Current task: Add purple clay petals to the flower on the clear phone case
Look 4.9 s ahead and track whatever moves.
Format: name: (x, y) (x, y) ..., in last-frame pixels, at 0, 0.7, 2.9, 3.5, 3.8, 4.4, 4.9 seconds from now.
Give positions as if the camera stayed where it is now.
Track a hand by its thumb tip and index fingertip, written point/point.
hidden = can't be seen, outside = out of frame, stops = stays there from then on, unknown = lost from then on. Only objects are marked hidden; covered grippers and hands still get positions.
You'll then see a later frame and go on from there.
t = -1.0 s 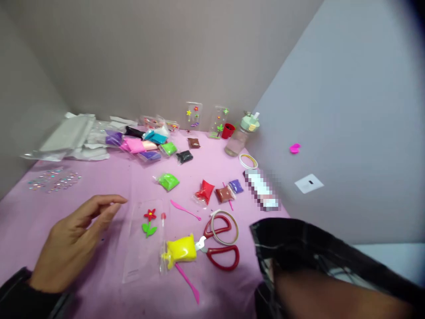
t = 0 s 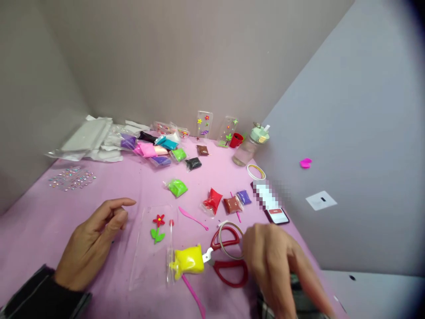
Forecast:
purple clay packet: (244, 198) (244, 198) (241, 197) (248, 200) (232, 202) (179, 243) (184, 237)
right hand: outside/(282, 309) (203, 298)/(202, 289) (246, 198)/(237, 194) (247, 203)/(243, 193) (237, 216)/(233, 195) (187, 247)/(184, 225) (190, 242)/(186, 219)

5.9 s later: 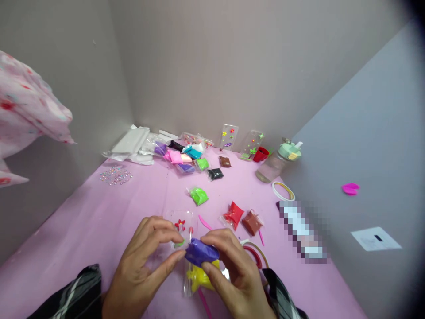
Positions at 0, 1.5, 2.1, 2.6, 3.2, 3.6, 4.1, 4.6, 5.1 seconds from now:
purple clay packet: (201, 253) (199, 258) (197, 260) (196, 261) (191, 267) (197, 259) (198, 262) (198, 262) (204, 256)
lump of purple clay: hidden hidden hidden hidden hidden hidden hidden (173, 252) (161, 234)
left hand: (181, 246)/(185, 249) (183, 252)/(192, 251) (185, 257)/(191, 255) (185, 258)/(190, 258) (176, 257)/(184, 262) (180, 255)/(193, 252) (182, 259)/(194, 261) (183, 257)/(192, 259) (165, 230)/(174, 232)
right hand: (204, 263)/(200, 245) (203, 263)/(196, 250) (203, 267)/(191, 254) (202, 264)/(196, 258) (200, 269)/(191, 267) (205, 257)/(203, 256) (201, 260)/(202, 257) (202, 258)/(203, 255) (210, 255)/(215, 250)

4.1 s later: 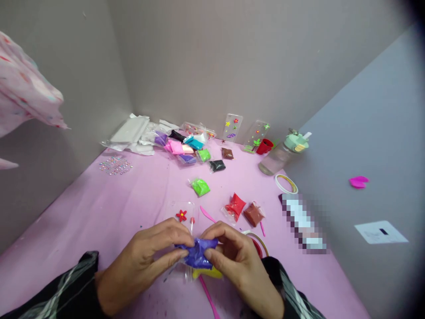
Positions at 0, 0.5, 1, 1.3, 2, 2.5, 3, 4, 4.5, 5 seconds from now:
purple clay packet: (200, 253) (200, 252) (207, 247) (206, 243) (204, 245) (202, 249) (204, 254) (270, 187) stops
lump of purple clay: hidden (175, 242) (162, 224) (174, 241) (166, 248) (175, 248) (169, 255) (162, 225) (177, 240) (187, 244)
left hand: (183, 248)/(196, 251) (184, 247)/(194, 249) (166, 220)/(175, 222) (171, 236)/(192, 238) (182, 251)/(198, 248) (190, 251)/(197, 245) (191, 252)/(201, 255) (174, 224)/(176, 225) (182, 239)/(182, 235) (185, 245)/(186, 235)
right hand: (203, 250)/(204, 247) (205, 248)/(205, 245) (213, 245)/(218, 241) (213, 245)/(215, 243) (211, 248)/(209, 247) (205, 254)/(204, 243) (198, 260)/(195, 253) (271, 199)/(264, 192) (181, 251)/(182, 225) (184, 247)/(185, 248)

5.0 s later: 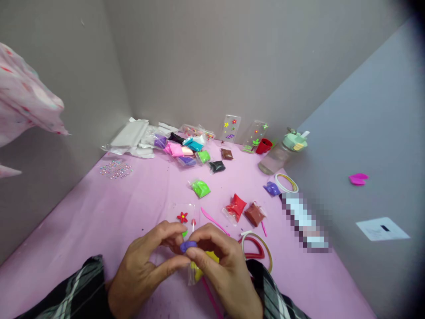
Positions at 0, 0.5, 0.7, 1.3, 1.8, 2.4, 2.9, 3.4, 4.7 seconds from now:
lump of purple clay: (188, 245) (191, 245) (192, 245) (193, 246) (190, 246) (195, 244) (195, 246) (197, 247) (203, 249)
left hand: (186, 247)/(187, 236) (187, 248)/(194, 240) (185, 247)/(194, 247) (187, 247)/(193, 247) (189, 250)/(194, 243) (188, 249)/(195, 243) (184, 248)/(193, 243) (184, 252)/(195, 248) (182, 246)/(190, 248)
right hand: (185, 249)/(186, 250) (185, 251)/(190, 246) (186, 253)/(191, 243) (186, 252)/(194, 247) stops

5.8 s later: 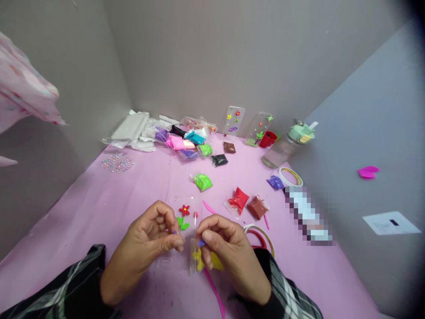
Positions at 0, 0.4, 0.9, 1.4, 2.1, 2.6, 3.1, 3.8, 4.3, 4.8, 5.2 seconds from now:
lump of purple clay: (203, 242) (214, 225) (216, 229) stops
small purple clay petal: (177, 232) (176, 229) (175, 225) (174, 221) (172, 223) (172, 213) (174, 221) (172, 216) (174, 221) (163, 232) (174, 218)
left hand: (186, 234)/(174, 231) (181, 226)/(176, 227) (178, 219)/(182, 222) (176, 218)/(174, 221) (179, 223)/(174, 225) (174, 216)/(176, 211) (176, 219)/(173, 224) (170, 212)/(173, 214) (178, 221)/(172, 219) (171, 211)/(162, 244) (176, 218)/(173, 217)
right hand: (201, 231)/(197, 236) (200, 230)/(201, 228) (203, 224)/(200, 237) (206, 221)/(205, 233) stops

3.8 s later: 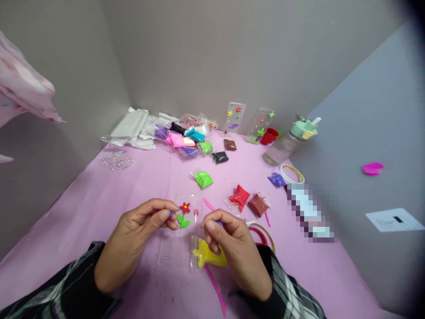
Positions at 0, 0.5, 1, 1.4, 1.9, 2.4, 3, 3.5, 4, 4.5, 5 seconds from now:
small purple clay petal: (172, 214) (174, 218) (163, 230) (174, 216) (171, 215) (176, 218) (183, 193) (184, 202) stops
left hand: (170, 210)/(173, 211) (178, 218)/(172, 217) (170, 209)/(162, 241) (176, 215)/(173, 214) (172, 211)/(172, 221) (175, 216)/(176, 217) (183, 195)/(184, 194) (183, 201)/(185, 203) stops
right hand: (205, 221)/(203, 231) (204, 221)/(202, 231) (205, 221)/(203, 231) (204, 221)/(203, 231) (204, 221)/(203, 232) (203, 222)/(202, 232) (205, 217)/(204, 229) (203, 212)/(203, 225) stops

